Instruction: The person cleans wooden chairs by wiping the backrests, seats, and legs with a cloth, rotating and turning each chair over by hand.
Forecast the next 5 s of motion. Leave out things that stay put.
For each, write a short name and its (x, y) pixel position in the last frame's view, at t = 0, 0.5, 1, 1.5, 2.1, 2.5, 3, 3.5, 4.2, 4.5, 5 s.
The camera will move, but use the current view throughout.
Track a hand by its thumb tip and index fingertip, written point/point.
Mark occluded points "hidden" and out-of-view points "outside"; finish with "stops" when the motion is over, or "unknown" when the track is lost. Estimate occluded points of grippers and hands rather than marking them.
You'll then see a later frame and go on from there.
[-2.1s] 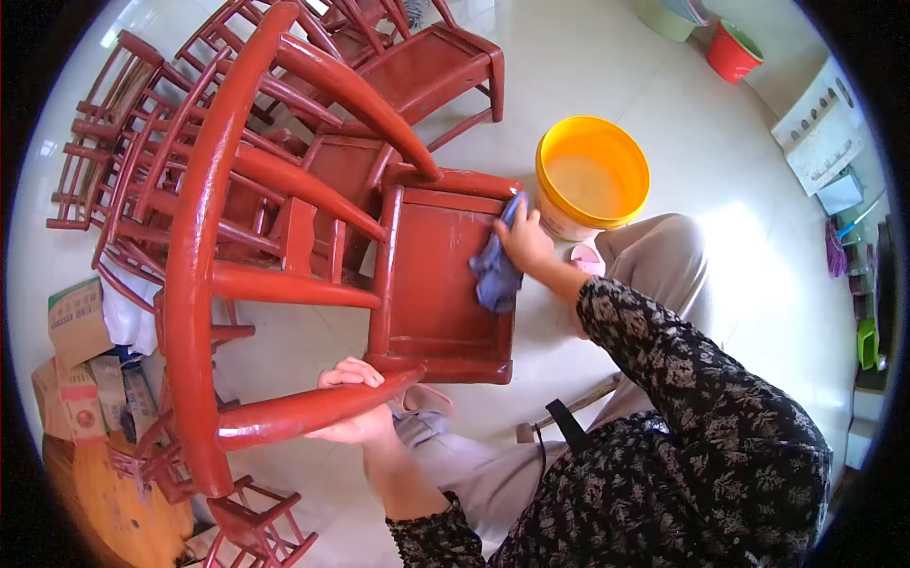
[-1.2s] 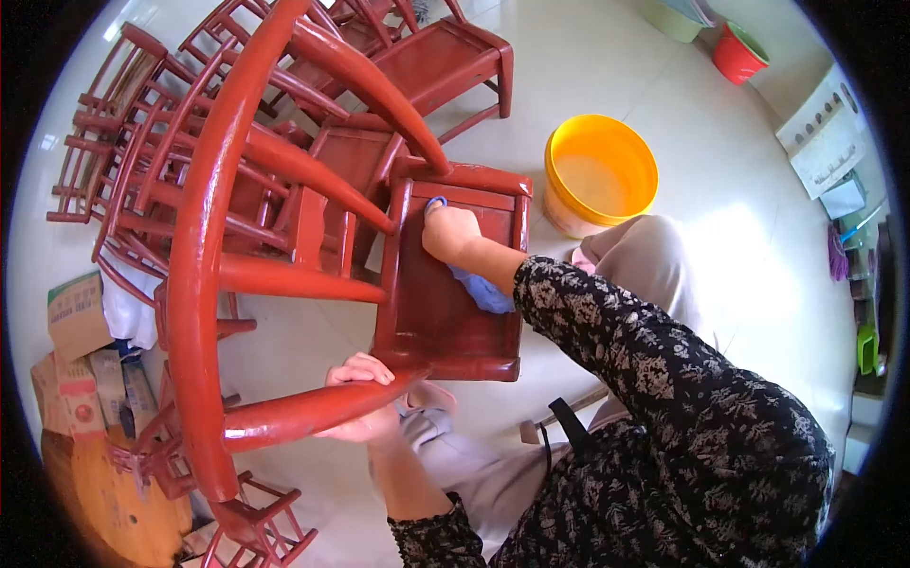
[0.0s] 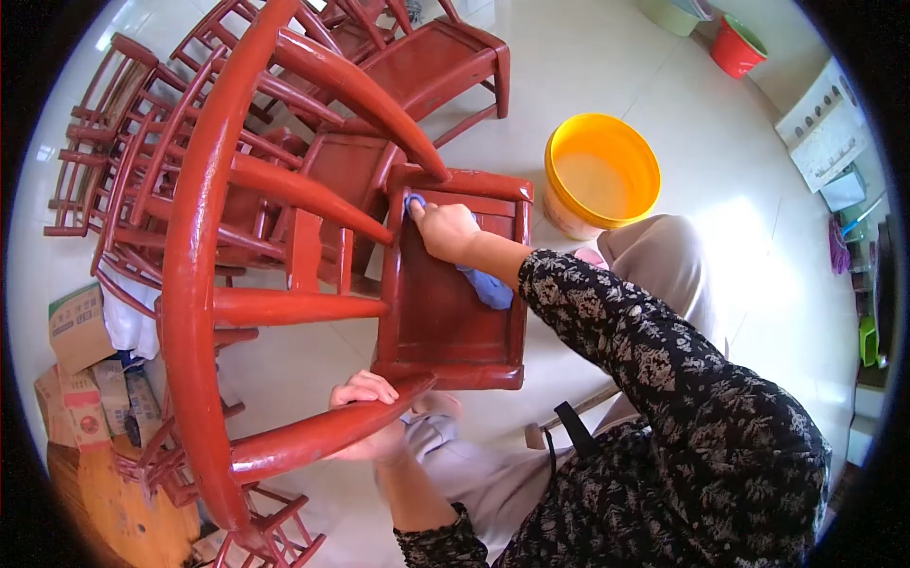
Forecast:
red wooden chair: (427, 284) (422, 295) (415, 293) (412, 296) (404, 296) (399, 299) (414, 308) (414, 321) (413, 326) (414, 332) (419, 332)
blue cleaning cloth: (481, 278) (508, 273) (471, 285) (459, 279) (440, 264) (455, 266) (478, 330) (511, 336) (528, 271) (517, 359) (500, 380)
right hand: (433, 224)/(434, 201) (505, 240)/(513, 225) (428, 240)/(425, 220) (422, 234)/(419, 222) (407, 212)/(394, 194) (435, 220)/(437, 199) (455, 319)/(445, 296) (506, 299)/(507, 290) (519, 243)/(516, 233) (513, 343)/(508, 333) (475, 356)/(478, 356)

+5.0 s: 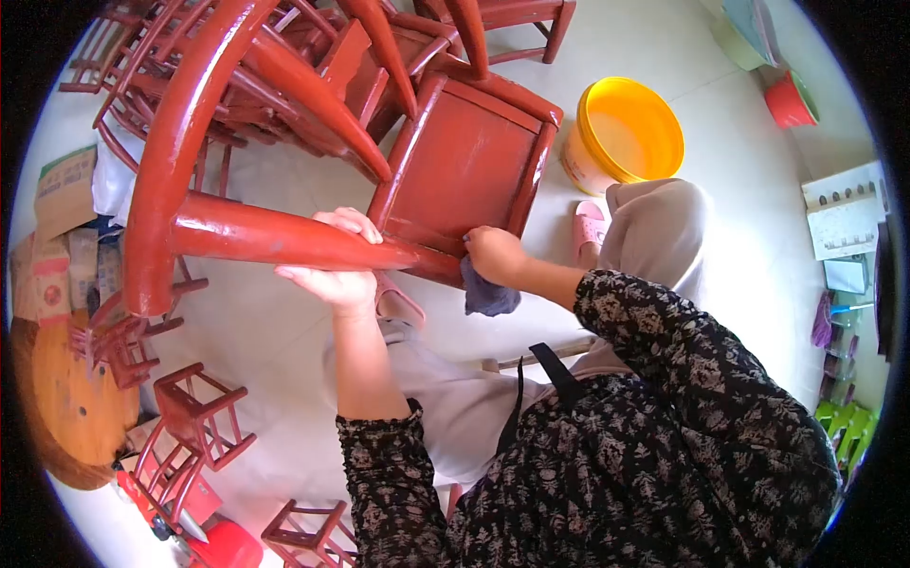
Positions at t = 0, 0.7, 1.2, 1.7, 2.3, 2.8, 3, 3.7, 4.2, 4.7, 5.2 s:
blue cleaning cloth: (488, 290) (463, 279) (478, 289) (489, 296) (481, 301) (544, 275) (552, 241) (556, 229) (510, 292) (510, 280) (473, 186)
right hand: (470, 255)/(472, 258) (413, 228)/(411, 223) (433, 239)/(434, 235) (474, 266)/(459, 256) (472, 272)/(461, 257) (542, 245)/(525, 236) (519, 265)/(498, 256) (521, 267)/(500, 255) (503, 261)/(499, 257) (504, 262)/(499, 256) (474, 199)/(473, 159)

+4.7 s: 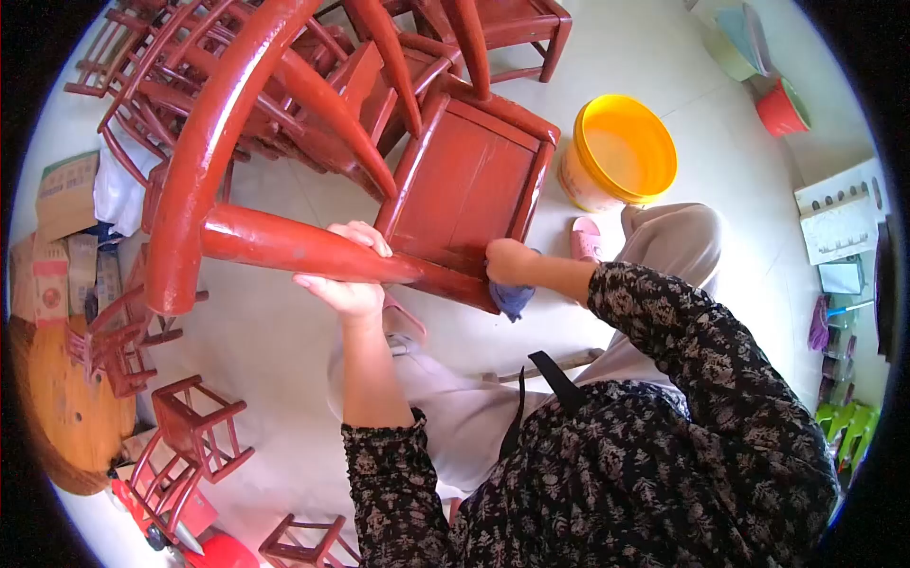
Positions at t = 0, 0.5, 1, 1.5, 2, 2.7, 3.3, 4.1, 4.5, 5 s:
red wooden chair: (441, 193) (440, 197) (449, 179) (459, 166) (444, 161) (451, 167) (452, 192) (499, 231) (477, 228) (470, 220)
blue cleaning cloth: (510, 294) (475, 203) (487, 260) (496, 185) (436, 102) (397, 171) (561, 227) (570, 216) (557, 230) (557, 166)
left hand: (281, 284)/(361, 245) (283, 284)/(362, 247) (287, 296)/(365, 245) (314, 297)/(365, 242) (312, 296)/(367, 244) (313, 298)/(361, 244) (383, 238)/(372, 245) (380, 289)/(385, 306) (293, 308)/(312, 329) (352, 315)/(381, 295)
right hand: (505, 277)/(499, 272) (476, 216)/(475, 177) (496, 283)/(481, 259) (495, 209)/(497, 178) (433, 121)/(428, 95) (397, 176)/(393, 173) (555, 198)/(548, 199) (559, 190)/(548, 195) (569, 264)/(549, 227) (555, 181)/(555, 163)

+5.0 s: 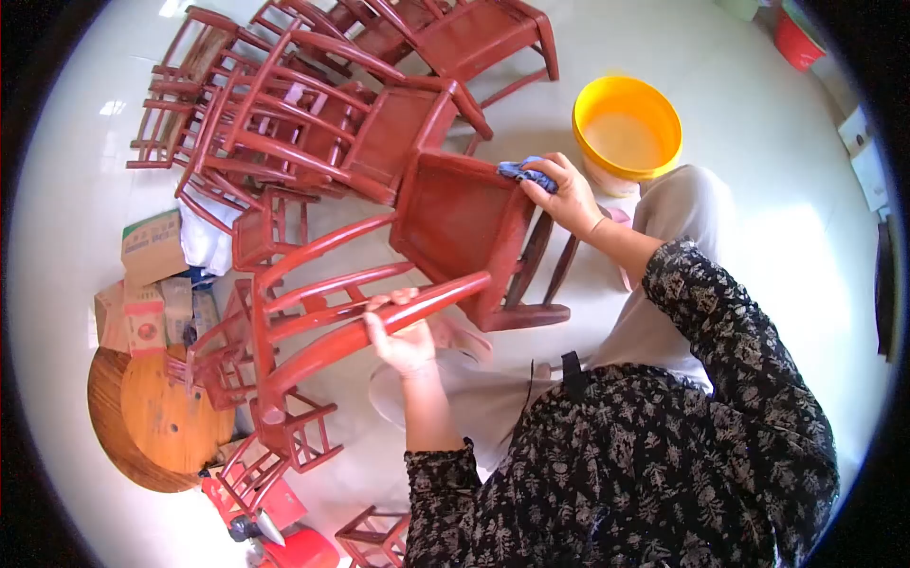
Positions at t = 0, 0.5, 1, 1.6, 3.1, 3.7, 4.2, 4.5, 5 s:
red wooden chair: (445, 239) (439, 251) (423, 253) (412, 254) (416, 262) (409, 286) (409, 291) (401, 286) (389, 300)
blue cleaning cloth: (528, 173) (506, 154) (475, 257) (465, 258) (536, 260) (544, 284) (527, 187) (495, 194) (456, 236)
left hand: (363, 317)/(385, 302) (365, 308)/(384, 302) (351, 285)/(365, 283) (348, 272)/(355, 272) (338, 264)/(345, 264) (326, 340)/(335, 334) (321, 353)/(331, 352) (317, 346)/(327, 346) (314, 341)/(324, 340)
right hand: (527, 188)/(527, 171) (504, 164)/(509, 146) (481, 271)/(474, 255) (470, 276)/(462, 258) (542, 244)/(529, 226) (544, 236)/(536, 242) (529, 141)/(529, 143) (467, 114)/(468, 127) (435, 203)/(428, 206)

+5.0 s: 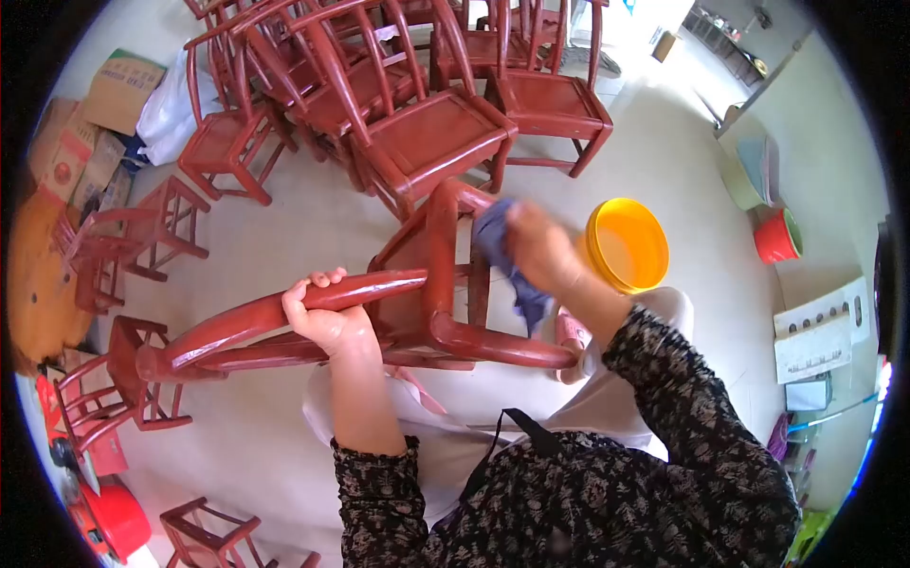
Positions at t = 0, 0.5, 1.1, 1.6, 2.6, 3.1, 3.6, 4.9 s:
red wooden chair: (422, 281) (418, 266) (424, 266) (425, 263) (433, 268) stops
blue cleaning cloth: (506, 256) (490, 246) (491, 234) (502, 237) (504, 240) (514, 257) (507, 274) (522, 242)
left hand: (297, 283)/(306, 289) (311, 262)/(314, 264) (391, 235)/(391, 243) (404, 235)/(399, 243) (413, 237)/(406, 245) (434, 230)/(423, 238) (420, 219)/(411, 227) (468, 237)/(451, 227)
right hand: (508, 216)/(494, 215) (468, 230)/(485, 226) (476, 203)/(480, 210) (492, 216)/(498, 224) (496, 239)/(514, 236) (496, 274)/(513, 264) (496, 287)/(506, 265) (510, 245)/(509, 237)

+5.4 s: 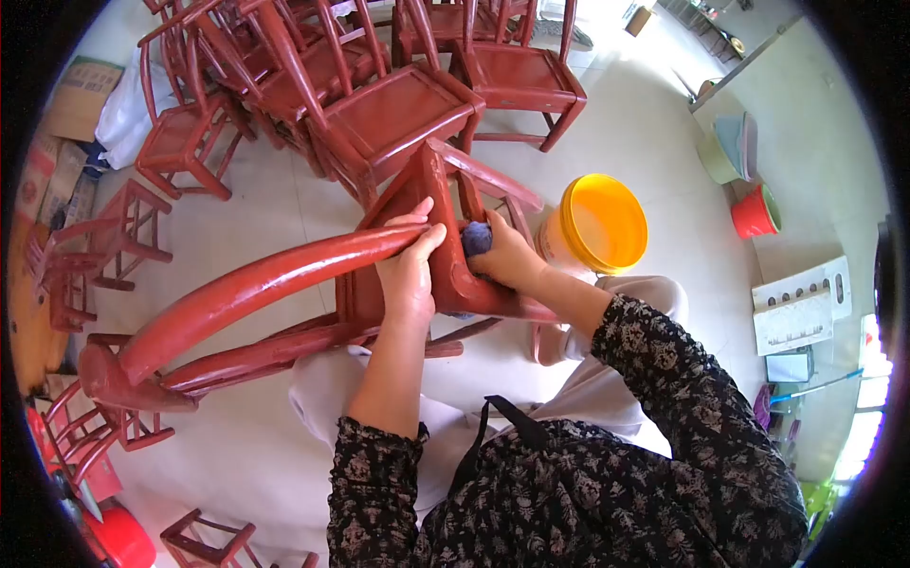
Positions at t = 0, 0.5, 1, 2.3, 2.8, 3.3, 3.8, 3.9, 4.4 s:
blue cleaning cloth: (476, 239) (494, 238) (466, 205) (557, 250) (567, 258) (569, 277) (504, 247) (502, 231) (516, 261)
left hand: (439, 227)/(421, 216) (432, 229)/(414, 218) (422, 218)/(406, 211) (387, 212)/(377, 193) (377, 218)/(367, 199) (390, 226)/(379, 205) (402, 240)/(386, 232) stops
right hand: (464, 264)/(479, 209) (484, 236)/(479, 213) (486, 246)/(466, 210) (531, 292)/(539, 261) (533, 293)/(541, 270) (580, 248)/(571, 251) (491, 233)/(512, 212) (484, 213)/(503, 213) (506, 280)/(515, 256)

